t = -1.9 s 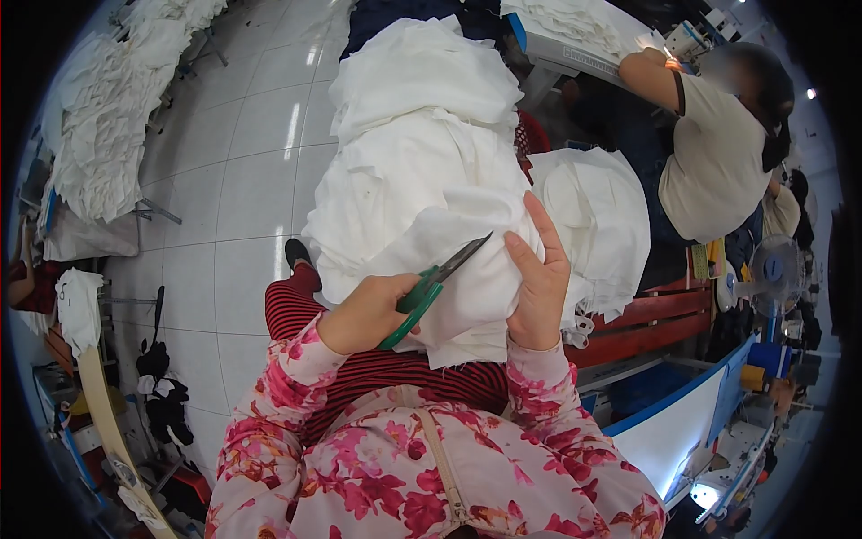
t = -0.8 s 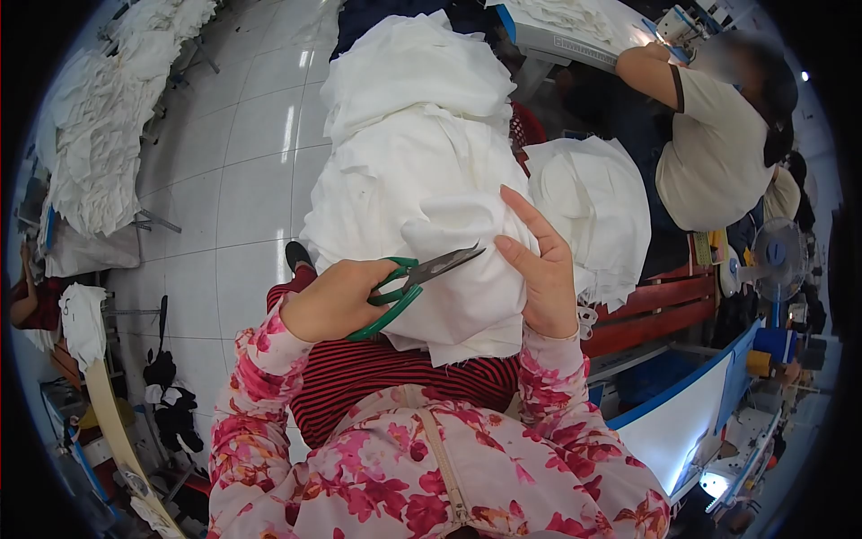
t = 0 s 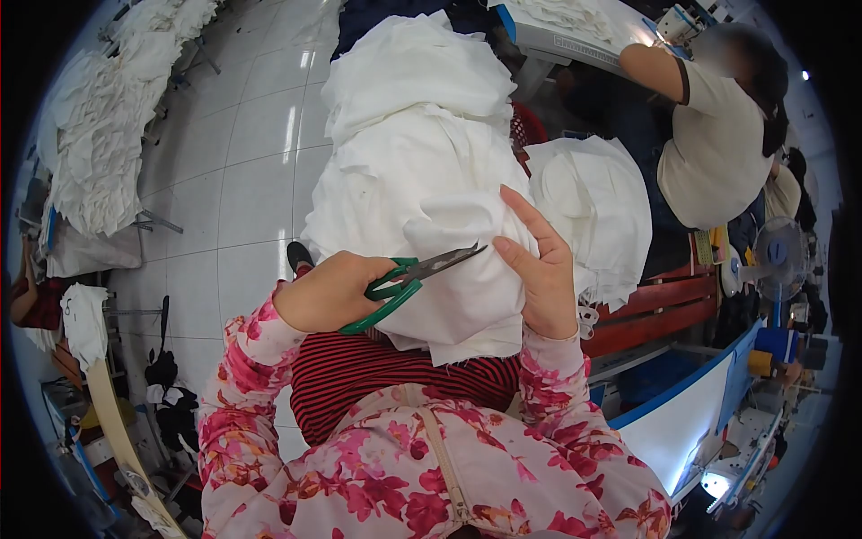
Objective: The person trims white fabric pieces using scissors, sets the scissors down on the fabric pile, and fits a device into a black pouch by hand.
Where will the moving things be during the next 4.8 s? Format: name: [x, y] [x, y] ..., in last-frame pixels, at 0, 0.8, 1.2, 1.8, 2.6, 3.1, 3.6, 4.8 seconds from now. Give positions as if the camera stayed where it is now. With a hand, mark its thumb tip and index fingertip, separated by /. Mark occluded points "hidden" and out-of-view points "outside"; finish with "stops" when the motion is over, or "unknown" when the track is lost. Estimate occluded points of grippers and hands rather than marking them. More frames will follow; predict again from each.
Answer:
green-handled scissors: [409, 278] [332, 267] [264, 238] [415, 226] [464, 221] [462, 234] stops
white fabric piece: [455, 267] [459, 267] [387, 66] [428, 71] stops
left hand: [391, 297]/[393, 288] [329, 301]/[344, 283] [289, 259]/[289, 241] [407, 250]/[397, 223] [444, 255]/[453, 238] [416, 399]/[423, 392] [423, 392]/[437, 384] [487, 433]/[498, 439]
right hand: [496, 244]/[501, 193] [506, 246]/[505, 196] [422, 15]/outside [505, 99]/[529, 91] [617, 274]/[608, 241] [527, 504]/[522, 496] [475, 478]/[477, 472] [493, 462]/[497, 445]

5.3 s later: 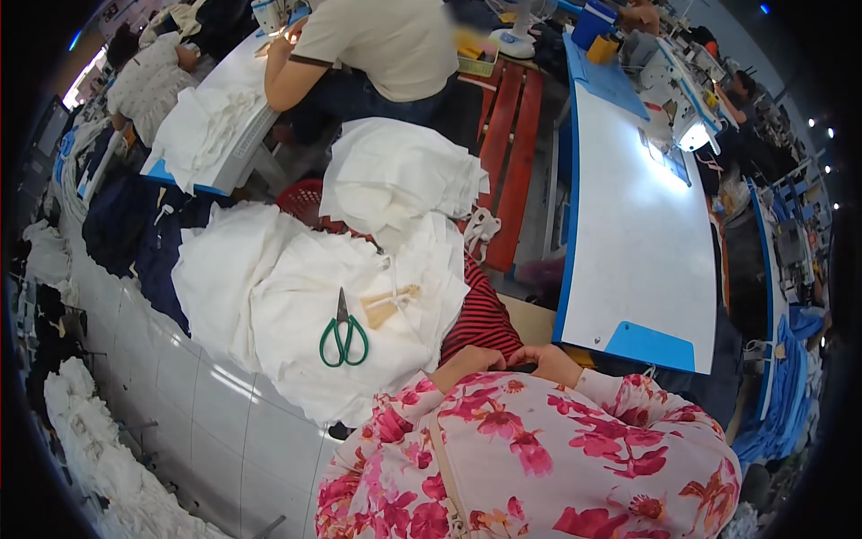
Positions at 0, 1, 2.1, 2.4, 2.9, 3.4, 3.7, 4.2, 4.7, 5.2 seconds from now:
black mesh pouch with strap: hidden hidden [506, 321] [515, 255] [548, 174] [550, 147] [487, 208] [424, 279] [410, 302] [410, 314]
left hand: [498, 382]/[499, 370] [430, 388]/[430, 376] [430, 496]/[426, 493] [426, 495]/[422, 492] [452, 363]/[451, 354] [551, 277]/[507, 222] [516, 269]/[454, 212] [420, 319]/[398, 295] [367, 334]/[374, 309] [370, 321]/[371, 304]
right hand: [514, 382]/[509, 365] [520, 352]/[519, 356] [526, 226]/[515, 232] [553, 147]/[539, 151] [599, 43]/[582, 42] [583, 29]/[561, 28] [444, 73]/[418, 89] [316, 300]/[320, 315] [349, 367]/[329, 334] [427, 299]/[406, 283]

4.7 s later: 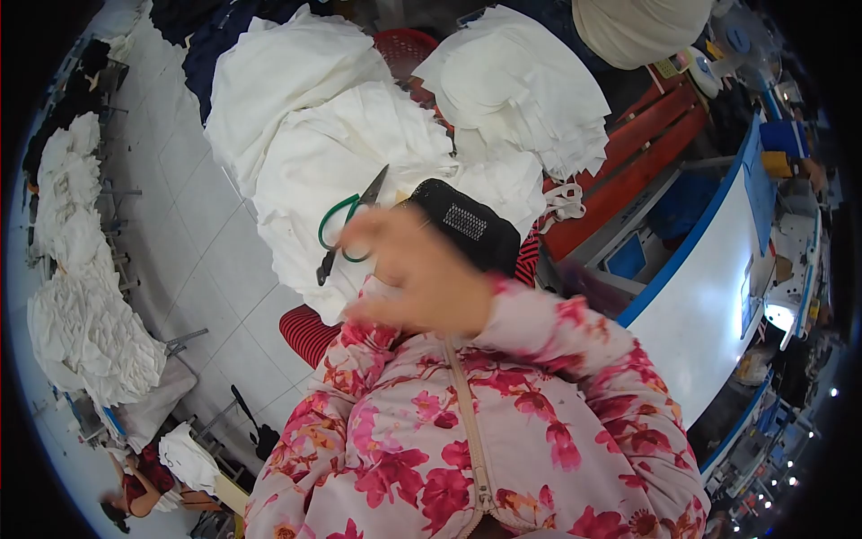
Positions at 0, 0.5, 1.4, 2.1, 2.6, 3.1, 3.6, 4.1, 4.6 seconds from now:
black mesh pouch with strap: [466, 229] [459, 245] [465, 264] [501, 230] [492, 228] [492, 232] [488, 237] stops
left hand: [402, 235]/[424, 209] [415, 226]/[426, 204] [415, 222]/[438, 213] [485, 253]/[478, 218] [505, 317]/[505, 309] [491, 244]/[485, 235] [464, 213]/[459, 198] [488, 254]/[480, 226] [494, 259]/[483, 226]
right hand: [366, 284]/[366, 233] [489, 249]/[476, 209] [494, 302]/[503, 244] [526, 227]/[510, 221] [507, 238]/[509, 211] [505, 245]/[512, 207] [507, 254]/[512, 218] [519, 231]/[519, 204] [527, 227]/[521, 200]

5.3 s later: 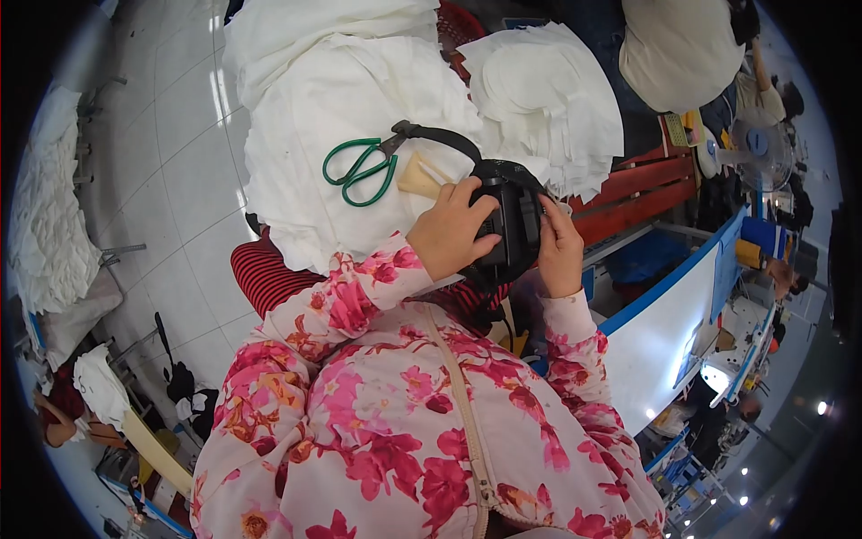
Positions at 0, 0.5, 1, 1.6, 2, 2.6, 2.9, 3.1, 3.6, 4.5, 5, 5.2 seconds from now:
black mesh pouch with strap: [504, 222] [507, 222] [511, 220] [496, 225] [496, 224] [502, 226] [519, 239] [547, 240] [485, 272] [512, 297] stops
left hand: [494, 242]/[493, 207] [497, 239]/[494, 208] [496, 241]/[503, 208] [489, 246]/[497, 213] [499, 234]/[502, 203] [463, 242]/[488, 225] [535, 227]/[529, 208] [577, 199]/[559, 186] [485, 256]/[475, 238] [498, 303]/[512, 301] [532, 291]/[532, 276] [534, 293]/[535, 276]
right hand: [546, 220]/[543, 197] [549, 218]/[543, 199] [551, 219]/[544, 199] [518, 257]/[520, 222] [497, 274]/[520, 214] [497, 263]/[525, 211] [527, 258]/[540, 209] [555, 238]/[551, 208] [480, 243]/[469, 244] [493, 249]/[474, 252] [477, 249]/[461, 249] [473, 249]/[457, 248]

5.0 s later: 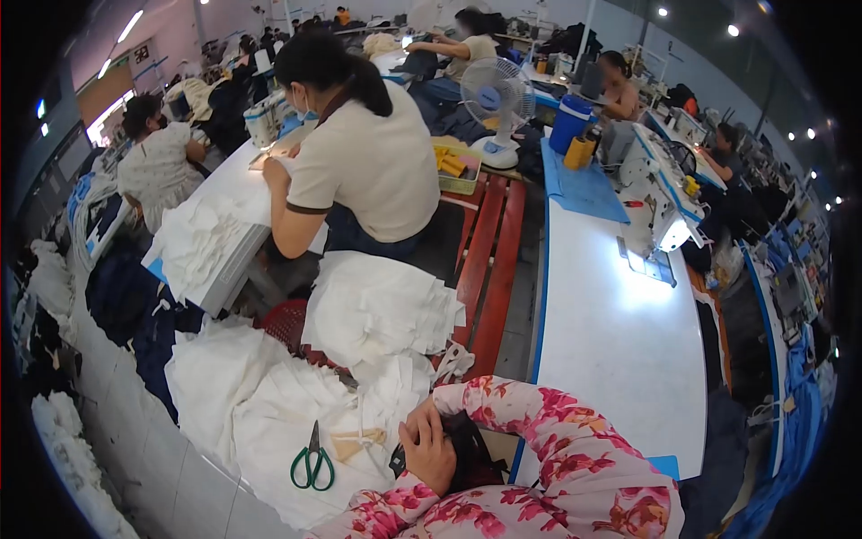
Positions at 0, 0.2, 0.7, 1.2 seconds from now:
left hand: [447, 439]/[438, 433] [451, 438]/[441, 429] [451, 437]/[442, 427] [435, 459]/[438, 444]

